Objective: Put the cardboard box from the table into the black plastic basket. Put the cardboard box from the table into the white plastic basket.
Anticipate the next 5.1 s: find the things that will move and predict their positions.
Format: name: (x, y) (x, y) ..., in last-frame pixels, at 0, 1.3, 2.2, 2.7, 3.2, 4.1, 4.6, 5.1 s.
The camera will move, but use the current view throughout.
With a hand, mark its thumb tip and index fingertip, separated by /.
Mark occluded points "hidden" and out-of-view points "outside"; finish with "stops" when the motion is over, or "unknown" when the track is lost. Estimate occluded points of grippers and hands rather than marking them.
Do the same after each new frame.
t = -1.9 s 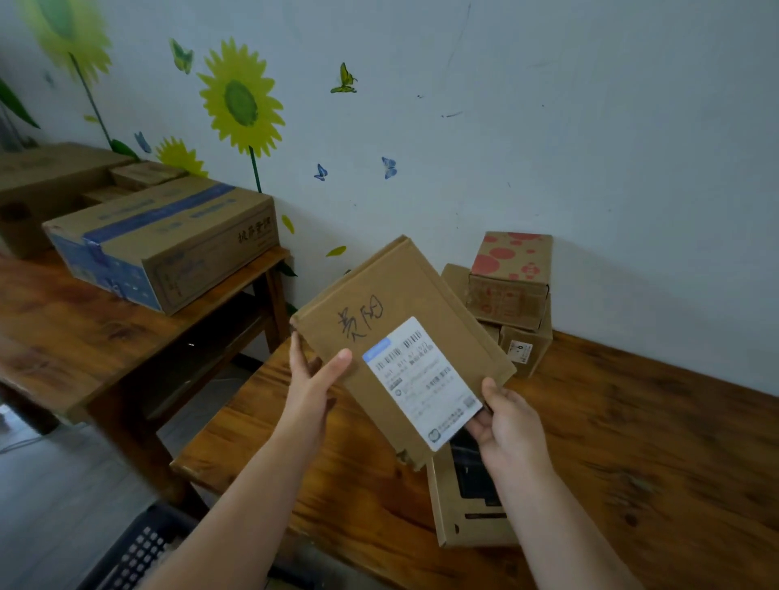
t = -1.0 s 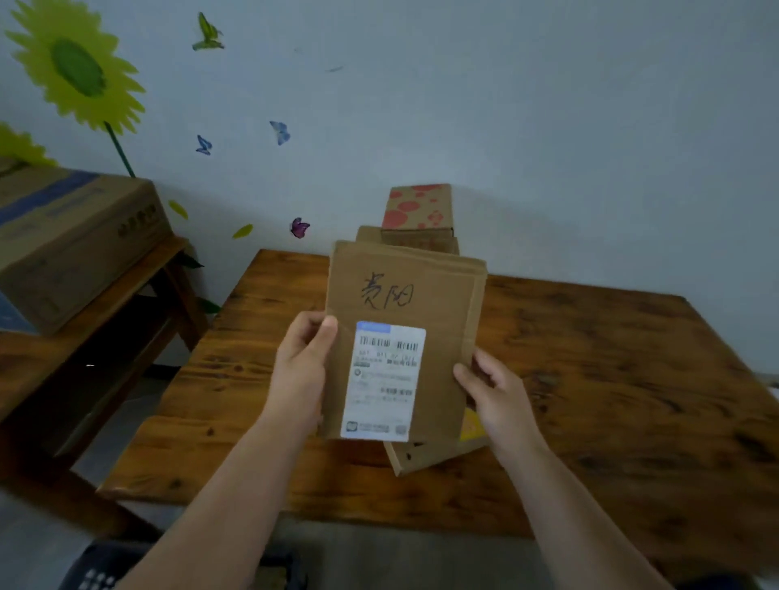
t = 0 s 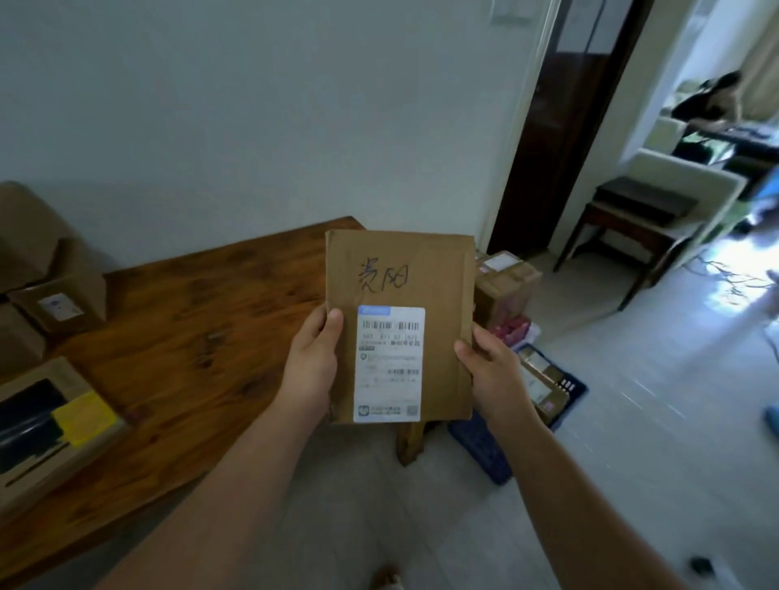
flat cardboard box with handwritten characters: (399, 326) (487, 258) (442, 347) (429, 351) (432, 350) (432, 350) hidden hidden
left hand: (335, 306)/(352, 301) (462, 254)/(456, 256) (420, 345)/(416, 351) (409, 355)/(408, 354) (435, 295)/(418, 302) (526, 200)/(496, 195) (344, 253)/(311, 249) (44, 338)/(11, 339)
right hand: (457, 340)/(453, 313) (519, 250)/(506, 241) (463, 332)/(453, 333) (449, 335)/(440, 334) (462, 294)/(459, 293) (553, 187)/(540, 179) (382, 227)/(367, 219) (172, 270)/(167, 262)

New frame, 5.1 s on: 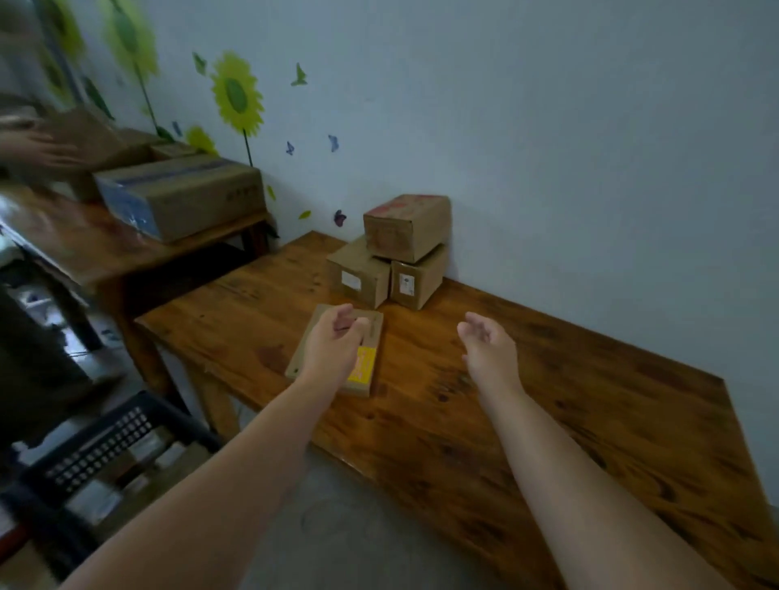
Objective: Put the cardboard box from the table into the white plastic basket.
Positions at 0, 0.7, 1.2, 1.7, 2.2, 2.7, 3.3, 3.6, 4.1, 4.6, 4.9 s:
flat Wacom tablet box: (347, 350) (347, 350) (341, 353) (345, 313) (356, 280) (347, 281) (359, 279) (368, 285) (424, 343) outside outside
left hand: (360, 313)/(350, 300) (315, 309)/(306, 304) (312, 331)/(310, 338) (319, 290)/(314, 296) (357, 248)/(355, 260) (339, 251)/(337, 247) (328, 251)/(330, 254) (331, 268)/(336, 266) (381, 313)/(389, 308) (568, 453)/(563, 464) outside
right hand: (464, 320)/(467, 310) (376, 323)/(387, 321) (366, 344)/(368, 351) (365, 308)/(377, 310) (351, 282)/(367, 272) (339, 284)/(357, 275) (383, 281)/(386, 285) (386, 292)/(391, 294) (439, 368)/(445, 361) outside outside

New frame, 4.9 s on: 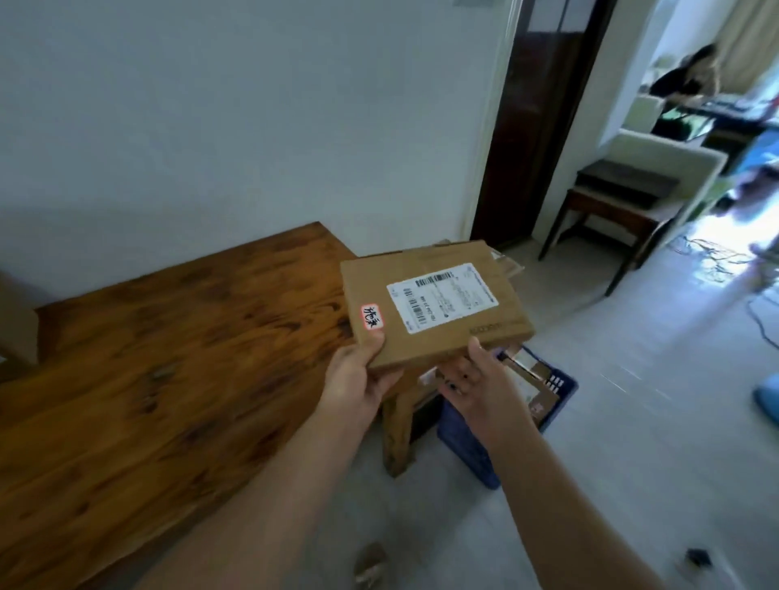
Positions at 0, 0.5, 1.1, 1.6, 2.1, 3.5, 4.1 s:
flat Wacom tablet box: (435, 304) (497, 254) (552, 231) (518, 246) (495, 239) (442, 255) (444, 253)
left hand: (387, 335)/(383, 337) (446, 246)/(443, 253) (530, 247)/(521, 248) (505, 261)/(488, 261) (490, 256)/(479, 253) (435, 264)/(422, 267) (450, 268)/(433, 274)
right hand: (466, 341)/(454, 337) (520, 268)/(517, 260) (579, 237)/(571, 219) (539, 246)/(530, 236) (512, 239)/(502, 233) (458, 254)/(451, 252) (462, 264)/(452, 253)

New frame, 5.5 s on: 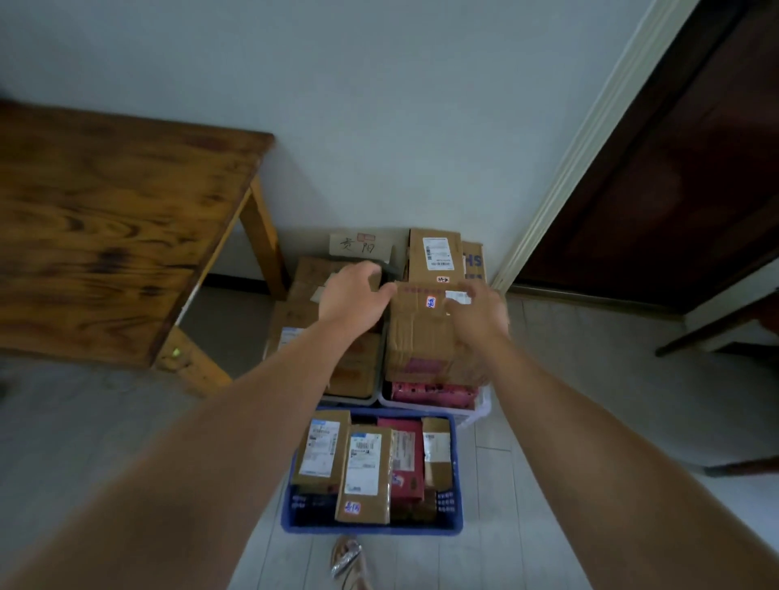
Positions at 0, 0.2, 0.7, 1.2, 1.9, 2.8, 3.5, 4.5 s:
left hand: (394, 278)/(379, 262) (375, 307)/(357, 281) (58, 347)/(50, 307) outside outside outside outside outside
right hand: (447, 298)/(456, 278) (438, 314)/(450, 291) (181, 335)/(220, 292) outside outside outside outside outside

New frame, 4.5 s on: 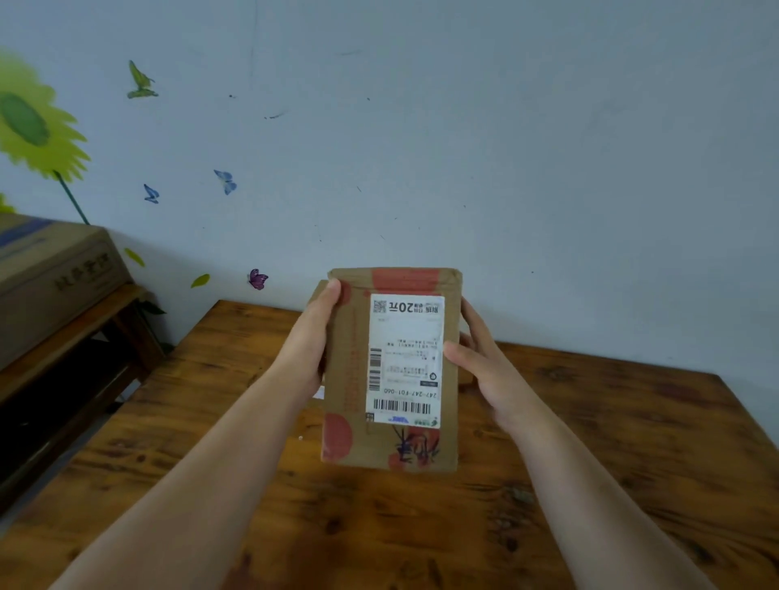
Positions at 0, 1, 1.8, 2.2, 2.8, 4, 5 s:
cardboard box with red dots: (392, 369) (460, 383) (492, 369) (520, 471) outside outside outside
left hand: (343, 281)/(365, 306) (428, 405)/(430, 364) (456, 381)/(411, 359) (486, 418)/(468, 384) outside outside outside
right hand: (434, 350)/(447, 296) (556, 346)/(533, 326) (565, 426)/(555, 395) (634, 518)/(626, 461) outside outside outside

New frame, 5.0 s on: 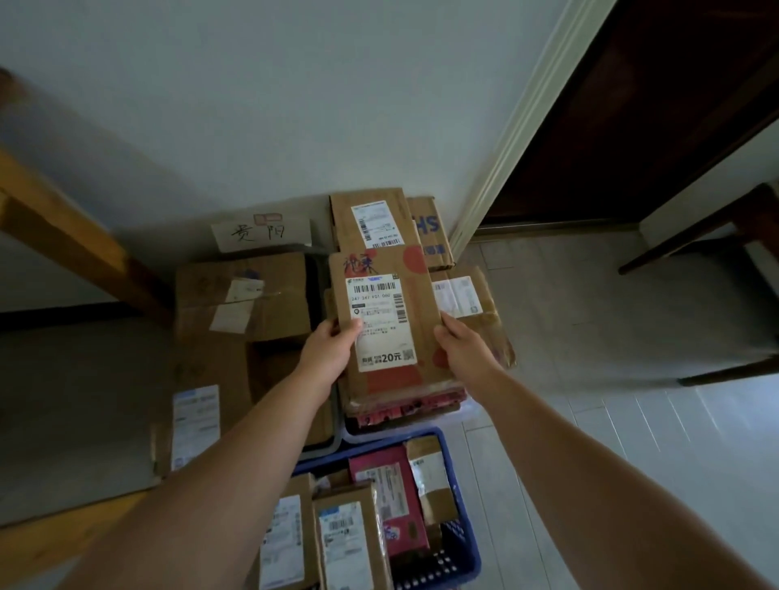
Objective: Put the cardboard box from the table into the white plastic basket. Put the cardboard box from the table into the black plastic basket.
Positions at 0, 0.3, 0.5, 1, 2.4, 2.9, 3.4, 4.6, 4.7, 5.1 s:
left hand: (361, 315)/(350, 319) (350, 315)/(327, 319) (325, 287)/(311, 297) outside/(61, 346) unknown
right hand: (437, 328)/(429, 312) (445, 325)/(454, 305) (446, 308)/(449, 288) (215, 424)/(284, 354) unknown

